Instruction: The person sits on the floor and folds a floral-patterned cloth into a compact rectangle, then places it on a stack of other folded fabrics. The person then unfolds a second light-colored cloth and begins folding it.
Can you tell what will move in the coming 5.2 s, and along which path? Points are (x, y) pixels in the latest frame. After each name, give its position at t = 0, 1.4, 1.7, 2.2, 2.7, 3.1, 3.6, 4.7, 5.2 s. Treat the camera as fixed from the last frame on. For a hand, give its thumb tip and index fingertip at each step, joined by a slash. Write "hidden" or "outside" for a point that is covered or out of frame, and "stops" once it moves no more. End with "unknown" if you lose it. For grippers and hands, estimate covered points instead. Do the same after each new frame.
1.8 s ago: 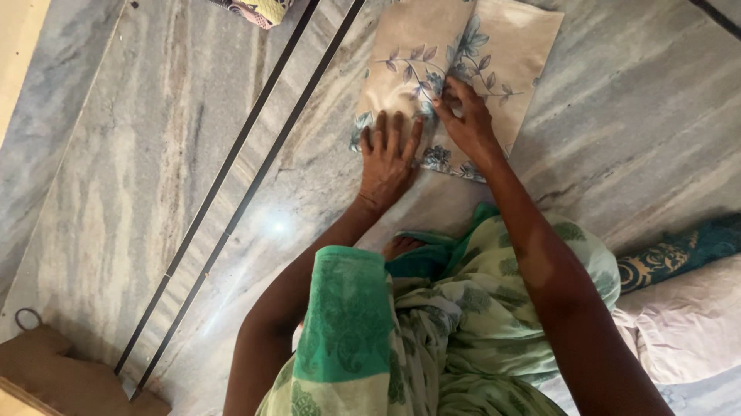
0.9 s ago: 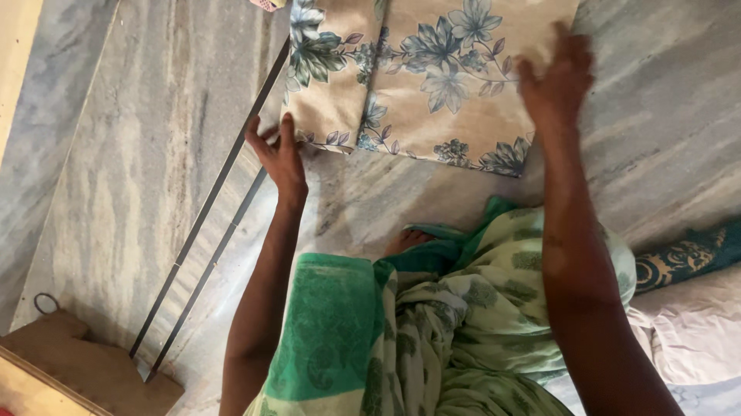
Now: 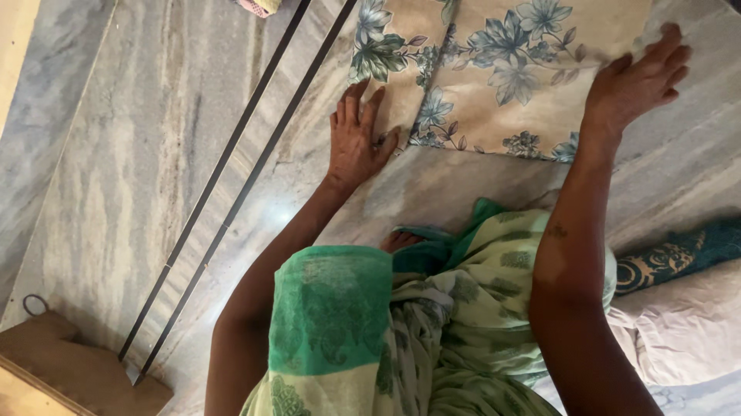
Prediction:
beige cloth with blue floral print: (492, 58) (473, 59) (470, 57) (483, 65) (491, 62) (485, 63) stops
green fringed cloth: hidden (332, 56) (337, 46) (355, 78) (354, 71) (351, 80) (328, 86) stops
left hand: (397, 133)/(380, 87) (332, 119)/(277, 81) (337, 111)/(284, 66) (363, 139)/(321, 89) (371, 136)/(377, 81) (371, 87)/(389, 72) (336, 88)/(346, 80) (349, 55)/(338, 14) (350, 61)/(336, 19)
right hand: (632, 61)/(667, 30) (469, 87)/(481, 65) (465, 114)/(471, 105) (490, 74)/(498, 59) (392, 124)/(386, 86) (392, 133)/(383, 104) (377, 154)/(371, 116) (356, 181)/(340, 155) (356, 183)/(340, 157)

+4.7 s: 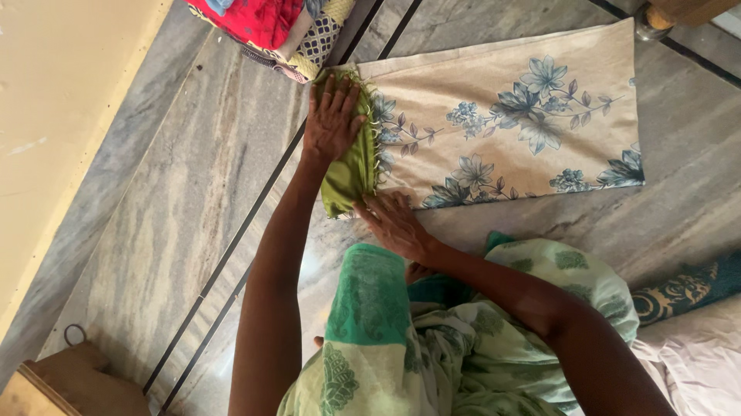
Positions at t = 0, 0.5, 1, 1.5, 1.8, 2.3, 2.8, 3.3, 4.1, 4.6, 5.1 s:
beige cloth with blue floral print: (484, 122) (483, 119) (481, 117) (478, 115) (482, 119) (468, 122) (467, 124) (473, 127) (467, 118) (450, 102) (443, 100)
green fringed cloth: (348, 148) (347, 145) (345, 144) (340, 139) (339, 140) (329, 148) (329, 147) (332, 153) (338, 147) (339, 136) (367, 134)
left hand: (364, 115)/(355, 82) (366, 121)/(353, 87) (357, 123)/(336, 86) (320, 140)/(264, 122) (344, 179)/(285, 146) (338, 182)/(291, 141) (339, 182)/(289, 147) (335, 185)/(312, 159) (337, 187)/(308, 144) (354, 196)/(324, 146) (404, 230)/(390, 187)
right hand: (371, 225)/(356, 202) (372, 227)/(356, 204) (373, 232)/(355, 206) (373, 230)/(355, 208) (369, 218)/(360, 201) (367, 229)/(355, 195) (353, 212)/(359, 170) (348, 204)/(358, 171) (357, 175)/(370, 135) (350, 127)/(334, 127) (373, 114)/(362, 108)

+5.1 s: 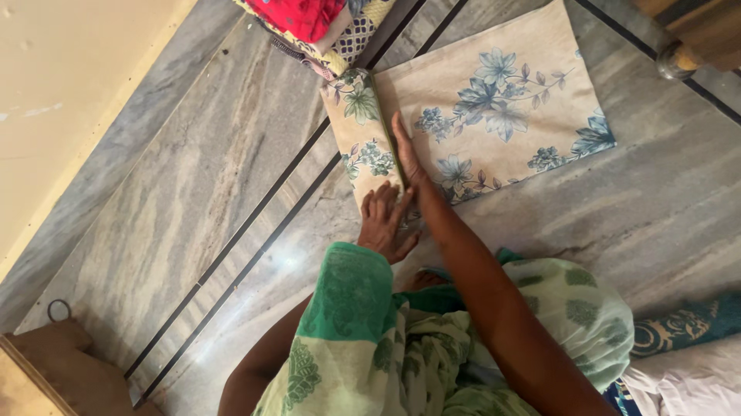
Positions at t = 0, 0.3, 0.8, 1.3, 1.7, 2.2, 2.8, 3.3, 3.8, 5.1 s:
left hand: (416, 234)/(408, 190) (411, 233)/(419, 201) (429, 225)/(442, 202) (360, 157)/(383, 124) (384, 125)/(382, 107) (383, 110)/(374, 77) (419, 147)/(401, 108) (416, 143)/(399, 102) (407, 139)/(388, 100) (397, 140)/(389, 106)
right hand: (397, 118)/(385, 111) (378, 126)/(382, 117) (432, 199)/(440, 176) (401, 206)/(420, 172) (413, 195)/(422, 168) (417, 198)/(425, 178) (415, 207)/(426, 180) (415, 205)/(415, 175) (411, 209)/(414, 178) (407, 212)/(414, 181)

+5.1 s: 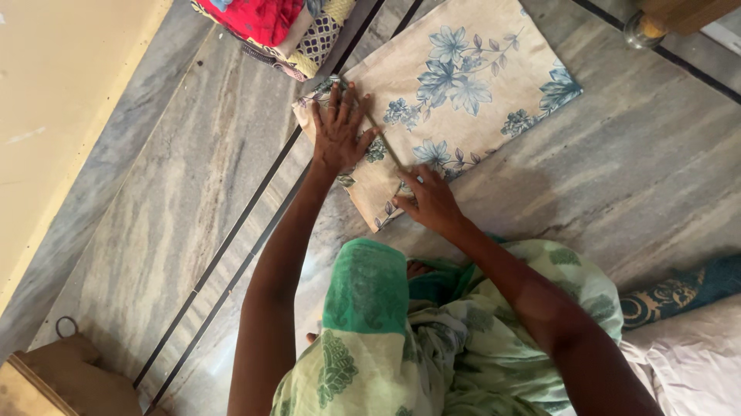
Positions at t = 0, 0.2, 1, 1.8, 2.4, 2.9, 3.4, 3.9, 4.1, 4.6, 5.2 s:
beige cloth with blue floral print: (435, 99) (431, 99) (434, 99) (432, 104) (445, 102) (450, 105) (449, 104) (446, 101) (445, 102) (445, 102) (453, 100)
left hand: (379, 128)/(368, 95) (386, 146)/(370, 109) (324, 120)/(289, 97) (360, 161)/(342, 152) (393, 144)/(361, 123) (430, 169)/(416, 132) (425, 166)/(426, 135) (434, 179)/(425, 131) (427, 179)/(423, 132) (434, 197)/(417, 141) (423, 196)/(405, 150)
right hand: (394, 200)/(398, 169) (385, 207)/(390, 171) (383, 229)/(374, 187) (384, 234)/(377, 187) (398, 190)/(411, 171) (417, 182)/(421, 168) (416, 185)/(421, 171) (447, 154)/(482, 128) (394, 185)/(408, 145) (437, 146)/(435, 128) (435, 165)/(423, 143)

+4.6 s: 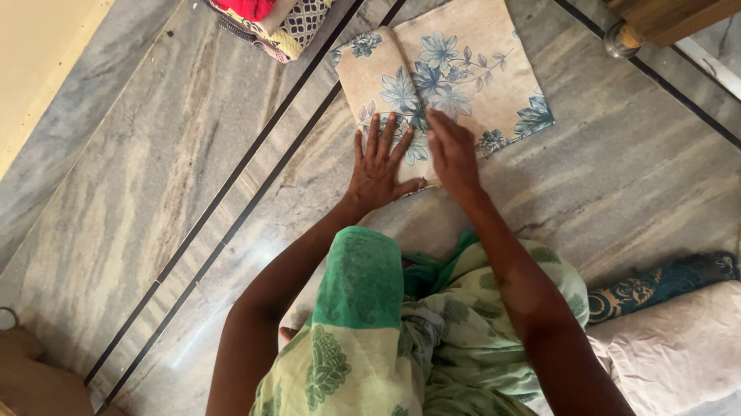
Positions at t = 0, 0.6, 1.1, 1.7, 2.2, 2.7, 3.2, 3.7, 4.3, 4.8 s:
left hand: (424, 184)/(410, 128) (415, 182)/(399, 136) (416, 135)/(418, 103) (397, 100)/(372, 54) (396, 160)/(381, 123) (399, 172)/(390, 134) (398, 175)/(390, 136) (400, 176)/(396, 139) (402, 200)/(394, 148) (401, 200)/(395, 149)
right hand: (430, 133)/(428, 115) (426, 153)/(416, 130) (419, 156)/(417, 133) (417, 158)/(418, 133) (416, 152)/(433, 121) (432, 143)/(446, 115) (433, 147)/(443, 122) (432, 145)/(443, 128) (420, 146)/(425, 132) (432, 139)/(442, 134)

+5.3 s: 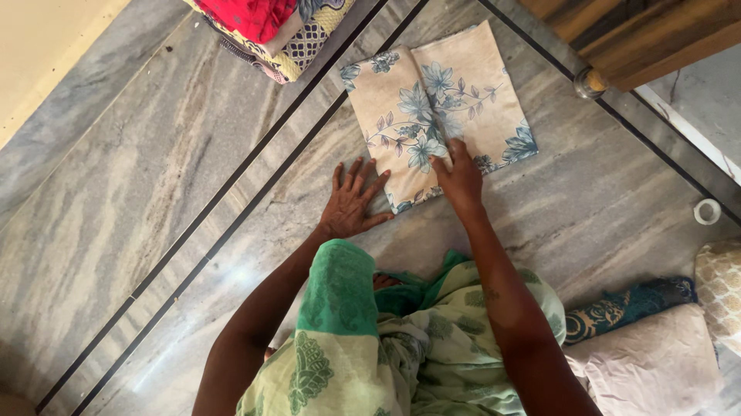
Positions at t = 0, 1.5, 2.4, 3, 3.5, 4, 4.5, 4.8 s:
beige cloth with blue floral print: (440, 116) (424, 117) (405, 118) (376, 145) (393, 173) (400, 165) (400, 163) (401, 155)
left hand: (394, 220)/(389, 171) (374, 110)/(349, 76) (356, 142)/(339, 130) (339, 190)/(339, 189) (346, 212)/(310, 202) (387, 202)/(388, 174) (391, 202)/(395, 163) (392, 200)/(390, 160)
right hand: (433, 159)/(451, 141) (382, 206)/(390, 165) (403, 202)/(392, 166) (400, 204)/(389, 181) (434, 218)/(423, 202) (457, 148)/(477, 119) (463, 158)/(482, 138) (468, 146)/(485, 120)

